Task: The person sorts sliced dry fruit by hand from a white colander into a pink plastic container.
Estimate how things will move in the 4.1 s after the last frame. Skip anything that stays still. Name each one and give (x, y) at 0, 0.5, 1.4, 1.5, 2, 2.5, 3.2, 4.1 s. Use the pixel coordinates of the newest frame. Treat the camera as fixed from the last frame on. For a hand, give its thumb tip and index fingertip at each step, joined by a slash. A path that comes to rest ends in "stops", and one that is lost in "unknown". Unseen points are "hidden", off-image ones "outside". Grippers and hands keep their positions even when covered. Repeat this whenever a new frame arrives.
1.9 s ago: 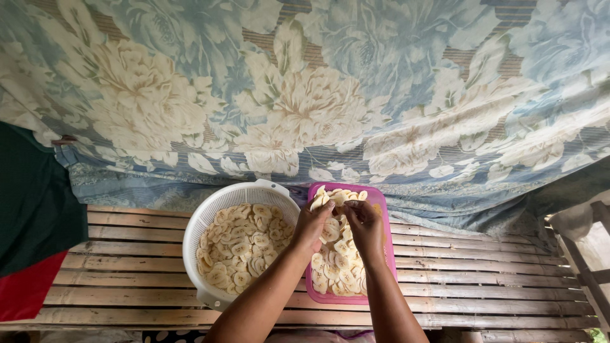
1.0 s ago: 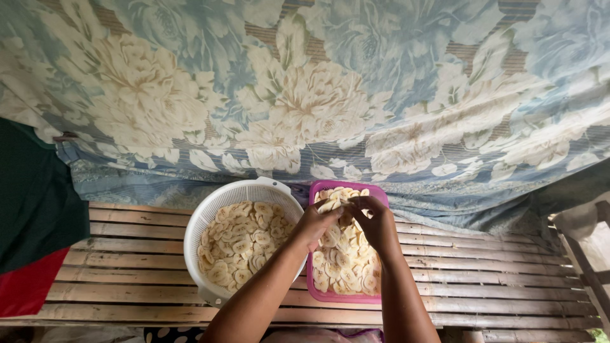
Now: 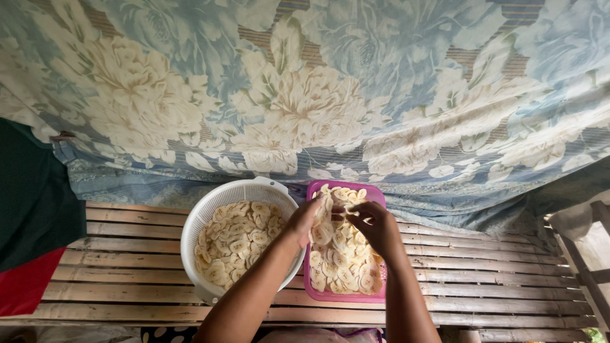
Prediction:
clump of banana slices: (323, 219) (323, 218) (318, 200) (321, 198) (326, 197) (328, 196) (334, 191) (333, 183)
left hand: (320, 196)/(333, 203) (316, 194)/(334, 197) (306, 186)/(311, 178) (309, 187)/(316, 177) (333, 203)/(334, 191) (336, 205)/(339, 194) (340, 197)/(340, 186) (338, 190)/(338, 173)
right hand: (348, 218)/(350, 211) (353, 214)/(353, 209) (349, 217)/(352, 208) (337, 214)/(342, 202) (344, 212)/(345, 200) (343, 213)/(344, 203) (349, 197)/(350, 195) (345, 186)/(349, 182)

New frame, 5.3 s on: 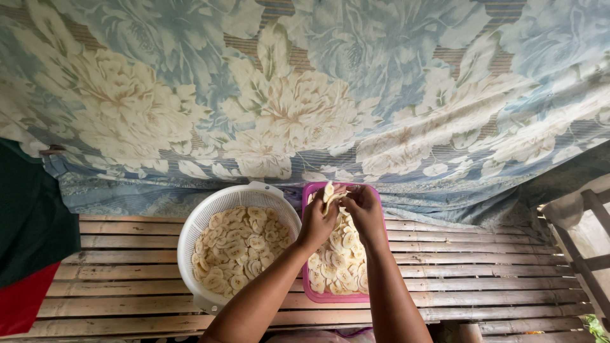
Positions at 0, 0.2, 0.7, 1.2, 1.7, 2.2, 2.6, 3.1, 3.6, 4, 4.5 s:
clump of banana slices: (332, 195) (334, 197) (327, 193) (327, 199) (328, 202) (335, 209) (334, 213) (337, 208) (332, 204) stops
left hand: (337, 203)/(337, 189) (338, 205)/(337, 193) (326, 197)/(327, 180) (333, 208)/(332, 184) (330, 213)/(329, 190) (337, 225)/(341, 199) (334, 204)/(334, 192) (343, 212)/(346, 198) (338, 204)/(335, 192) stops
right hand: (345, 198)/(348, 190) (348, 198)/(351, 191) (358, 210)/(357, 211) (347, 199)/(346, 193) (344, 210)/(345, 202) (345, 203)/(342, 190) (358, 204)/(359, 200) (348, 205)/(353, 198) (345, 211)/(349, 201) (359, 206)/(359, 199) (353, 206)/(352, 197)

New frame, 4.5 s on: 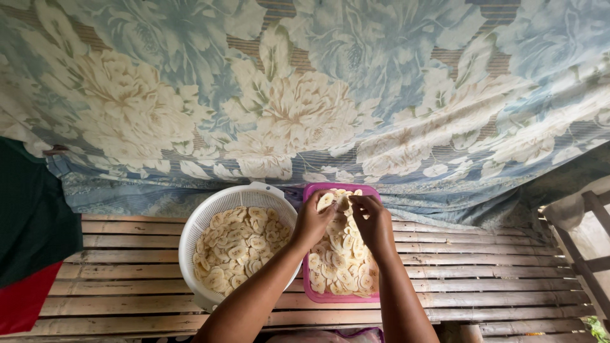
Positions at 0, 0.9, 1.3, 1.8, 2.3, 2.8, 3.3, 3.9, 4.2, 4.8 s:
left hand: (335, 205)/(331, 193) (335, 204)/(333, 195) (339, 202)/(342, 198) (336, 208)/(337, 191) (336, 208)/(338, 192) (326, 200)/(325, 185) (333, 208)/(333, 184) (329, 205)/(330, 195) (325, 201)/(325, 181) (320, 196)/(319, 174)
right hand: (353, 205)/(352, 196) (378, 199)/(378, 194) (364, 201)/(362, 197) (348, 221)/(349, 210) (345, 220)/(350, 213) (355, 225)/(359, 219) (342, 219)/(344, 204) (344, 225)/(349, 219) (347, 228)/(347, 215) (352, 230)/(355, 222)

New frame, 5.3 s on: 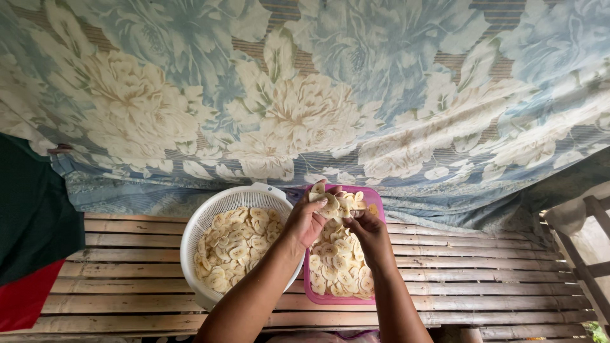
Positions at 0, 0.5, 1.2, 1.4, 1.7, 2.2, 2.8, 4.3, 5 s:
left hand: (323, 201)/(325, 180) (319, 198)/(321, 180) (327, 196)/(334, 189) (330, 197)/(336, 191) (329, 201)/(332, 182) (341, 209)/(345, 188) (337, 212)/(341, 185) (343, 213)/(342, 207) (340, 213)/(339, 200)
right hand: (348, 219)/(345, 217) (373, 210)/(367, 208) (362, 203)/(358, 203) (352, 209)/(351, 203) (349, 212)/(345, 209) (351, 217)/(349, 209) (356, 214)/(355, 206) (367, 213)/(363, 214) (359, 215)/(357, 211)

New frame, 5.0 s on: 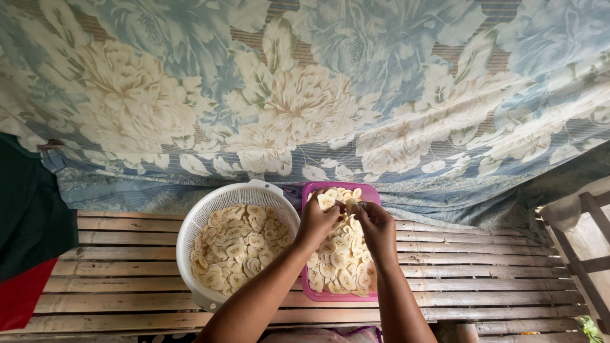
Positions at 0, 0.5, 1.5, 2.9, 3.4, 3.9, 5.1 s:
clump of banana slices: (330, 202) (333, 204) (327, 210) (337, 216) (339, 221) (332, 221) (334, 231)
left hand: (337, 207)/(337, 194) (343, 208)/(338, 190) (324, 219)/(339, 202) (329, 223)/(343, 201) (334, 228)/(344, 207) (328, 221)/(338, 205) (335, 220)/(343, 214)
right hand: (356, 209)/(354, 205) (361, 209)/(357, 207) (367, 230)/(368, 227) (338, 234)/(339, 219) (349, 227)/(348, 219) (366, 227)/(365, 224) (336, 234)/(339, 218)

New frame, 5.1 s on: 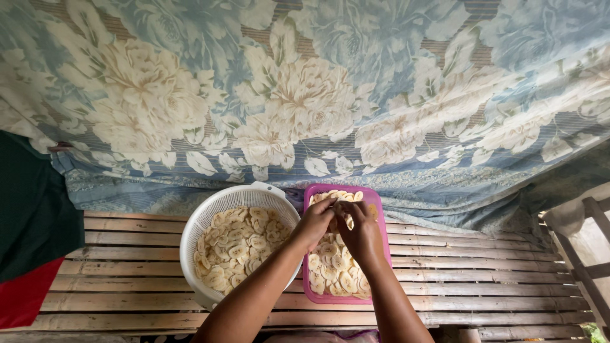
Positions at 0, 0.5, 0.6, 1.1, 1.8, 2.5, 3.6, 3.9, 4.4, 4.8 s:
clump of banana slices: (335, 215) (338, 212) (334, 208) (337, 216) (340, 210) (345, 208) (345, 220) (346, 209) (350, 206) (348, 212)
left hand: (336, 207)/(344, 201) (332, 208)/(339, 199) (326, 205)/(334, 195) (335, 216)/(343, 198) (332, 207)/(335, 201) (342, 214)/(345, 203) (342, 217)/(351, 209) (337, 216)/(340, 196) (344, 210)/(341, 199) (349, 213)/(351, 205)
right hand: (337, 216)/(340, 202) (362, 212)/(361, 201) (362, 214)/(361, 205) (341, 220)/(343, 206) (358, 214)/(356, 207) (348, 213)/(353, 205) (355, 216)/(356, 206) (369, 207)/(369, 202) (357, 214)/(358, 204) (371, 207)/(371, 204)

